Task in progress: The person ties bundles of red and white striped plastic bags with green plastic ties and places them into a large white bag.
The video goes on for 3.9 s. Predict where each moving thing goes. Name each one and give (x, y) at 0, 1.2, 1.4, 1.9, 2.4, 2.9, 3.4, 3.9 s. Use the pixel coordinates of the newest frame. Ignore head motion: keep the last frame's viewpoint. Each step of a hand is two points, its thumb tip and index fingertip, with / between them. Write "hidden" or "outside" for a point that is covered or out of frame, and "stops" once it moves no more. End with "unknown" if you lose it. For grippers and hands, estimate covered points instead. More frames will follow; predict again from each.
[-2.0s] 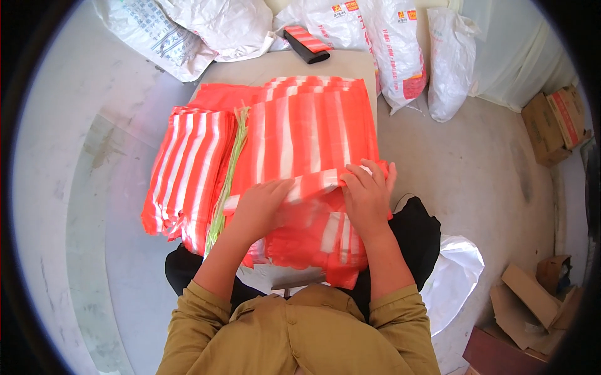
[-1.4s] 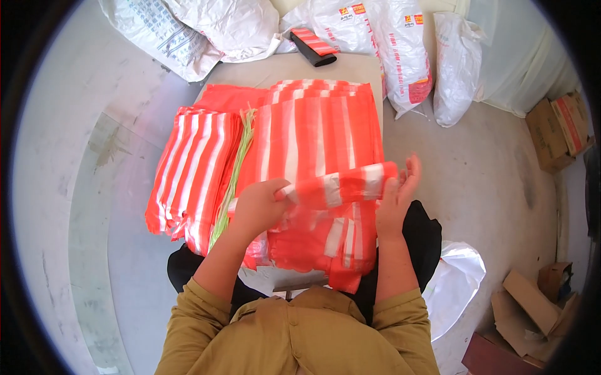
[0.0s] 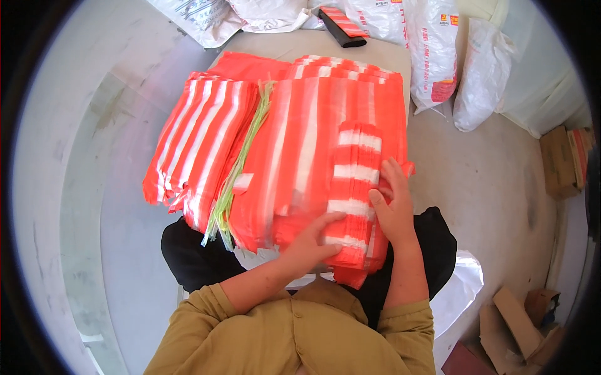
red and white striped plastic bag bundle: (353, 195) (382, 182) (370, 179) (364, 181) (364, 181) (371, 184) (374, 182) (336, 187)
green plastic tie: hidden hidden hidden hidden hidden (228, 155) (230, 155) (351, 150)
left hand: (340, 248)/(344, 217) (320, 155)/(325, 128) (317, 150)/(320, 122) (247, 162)/(244, 149) (237, 171)/(234, 171) (223, 159)/(227, 160) (227, 159)/(231, 151) (333, 203)/(335, 187)
right hand: (368, 196)/(381, 166) (386, 206)/(408, 164) (375, 203)/(395, 160) (371, 201)/(381, 164) (370, 201)/(382, 163) (378, 198)/(388, 160) (383, 205)/(395, 159) (355, 226)/(365, 168)

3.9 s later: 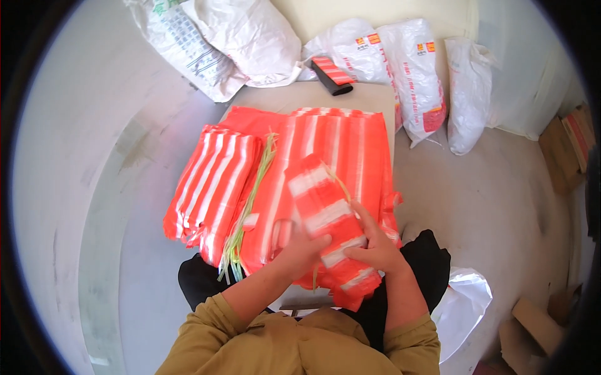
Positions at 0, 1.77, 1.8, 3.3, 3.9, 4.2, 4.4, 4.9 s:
red and white striped plastic bag bundle: (329, 220) (348, 211) (348, 211) (347, 212) (347, 223) stops
green plastic tie: (340, 187) (348, 190) (348, 191) (341, 223) (348, 219) (350, 221) stops
left hand: (326, 233)/(331, 222) (326, 225)/(333, 222) (326, 226)/(333, 223) (335, 221)/(333, 221) stops
right hand: (347, 252)/(353, 201) (344, 236)/(343, 209) (344, 234)/(342, 211) (346, 223)/(347, 223) (353, 221)/(353, 219) (364, 222)/(364, 223) (368, 223)/(367, 227) (366, 222)/(362, 223)

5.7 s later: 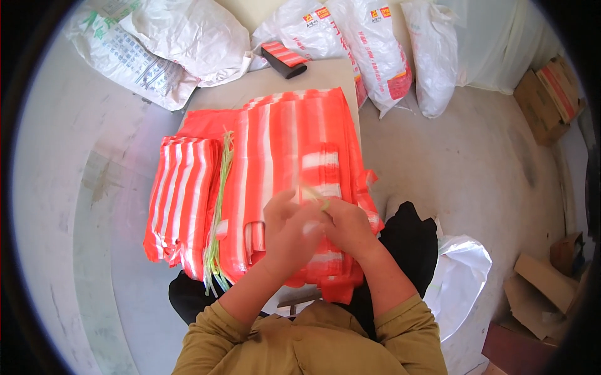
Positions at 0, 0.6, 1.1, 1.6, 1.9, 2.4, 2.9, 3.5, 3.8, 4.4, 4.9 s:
red and white striped plastic bag bundle: (320, 202) (321, 197) (320, 197) (320, 199) (320, 198) (320, 199) (320, 216) (308, 233) (309, 237) (305, 232) (306, 229)
green plastic tie: (317, 199) (329, 203) (315, 203) (317, 199) (315, 209) (316, 214) (319, 216) (310, 233) (304, 239) (308, 230) (310, 225)
left hand: (314, 220)/(314, 208) (314, 217)/(321, 202) (311, 215)/(312, 213) (314, 219)/(312, 214) (312, 218)/(311, 215) (310, 213)/(311, 214) (292, 210)/(289, 202) (298, 227)/(320, 224) (310, 241)/(315, 231) (299, 232)/(319, 227) (297, 224)/(315, 221)
right hand: (319, 213)/(321, 213) (323, 211)/(319, 209) (321, 212)/(325, 213) (320, 215)/(319, 209) (320, 214)/(319, 209) (320, 218)/(316, 215) (341, 216)/(342, 203) (328, 221)/(314, 211) (313, 237)/(303, 219) (320, 231)/(321, 200) (318, 240)/(315, 204)

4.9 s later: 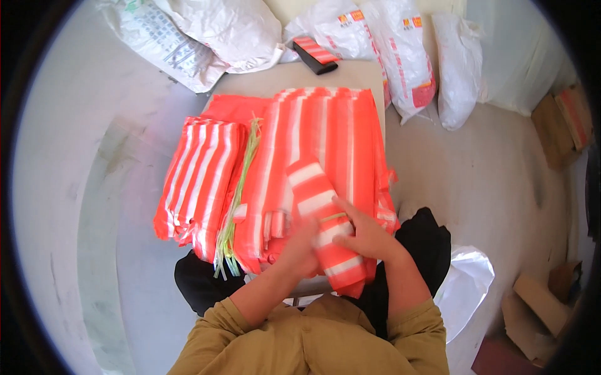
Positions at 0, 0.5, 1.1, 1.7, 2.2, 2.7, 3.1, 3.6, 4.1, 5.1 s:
red and white striped plastic bag bundle: (326, 221) (345, 217) (450, 316) (414, 291) (419, 288) (429, 289) (424, 291) (431, 292) (434, 291) hidden
green plastic tie: (331, 217) (346, 212) (450, 314) (412, 293) (417, 290) (422, 297) (421, 296) (430, 296) hidden hidden
left hand: (318, 216)/(334, 215) (351, 273)/(358, 258) (288, 294)/(292, 292) (276, 287)/(278, 281) (274, 291)/(276, 283) (275, 293)/(275, 283) (274, 297)/(274, 286) (274, 294)/(275, 285) (290, 293)/(291, 285) (318, 301)/(320, 293)
right hand: (338, 233)/(338, 198) (354, 239)/(358, 201) (443, 328)/(458, 310) (406, 303)/(413, 295) (412, 301)/(419, 293) (409, 306)/(416, 300) (415, 308)/(418, 310) (414, 304)/(420, 302) (453, 259)/(456, 251) (443, 231)/(448, 228)

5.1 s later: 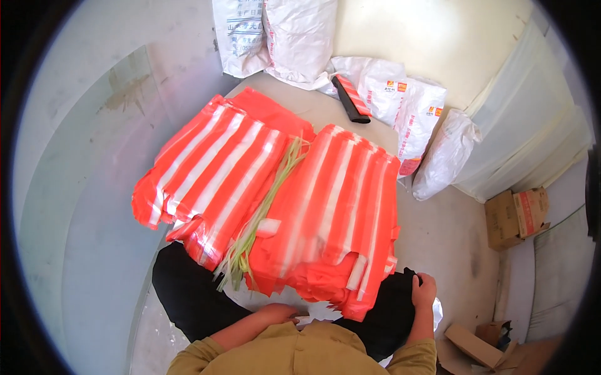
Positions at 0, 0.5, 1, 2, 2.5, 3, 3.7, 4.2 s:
left hand: (297, 324)/(296, 316) (302, 325)/(301, 317) (304, 322)/(301, 315) (306, 326)/(305, 316) stops
right hand: (415, 277)/(418, 275) (416, 277)/(419, 275) (418, 276)/(422, 273) (335, 220)/(334, 196) (334, 212)/(337, 190) (333, 209)/(337, 186) (348, 266)/(349, 259) (350, 250)/(350, 246)

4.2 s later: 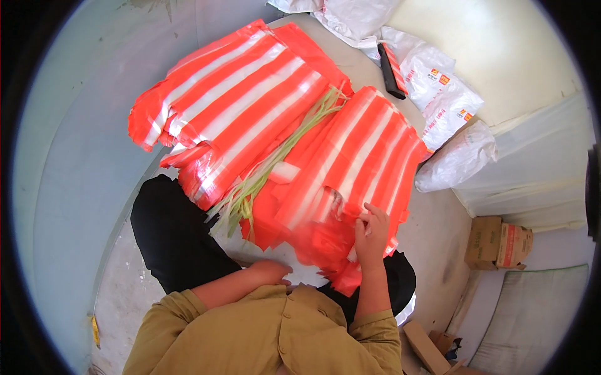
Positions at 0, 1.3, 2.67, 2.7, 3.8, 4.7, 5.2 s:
left hand: (288, 287)/(292, 275) (290, 286)/(291, 273) (344, 199)/(341, 192) (343, 199)/(339, 191) (276, 177)/(283, 184) (313, 196)/(293, 199) (328, 187)/(331, 179)
right hand: (360, 220)/(361, 216) (369, 210)/(371, 199) (373, 200)/(368, 196) (373, 200)/(368, 196) (361, 205)/(357, 202) (345, 218)/(345, 214) (342, 220)/(341, 215)

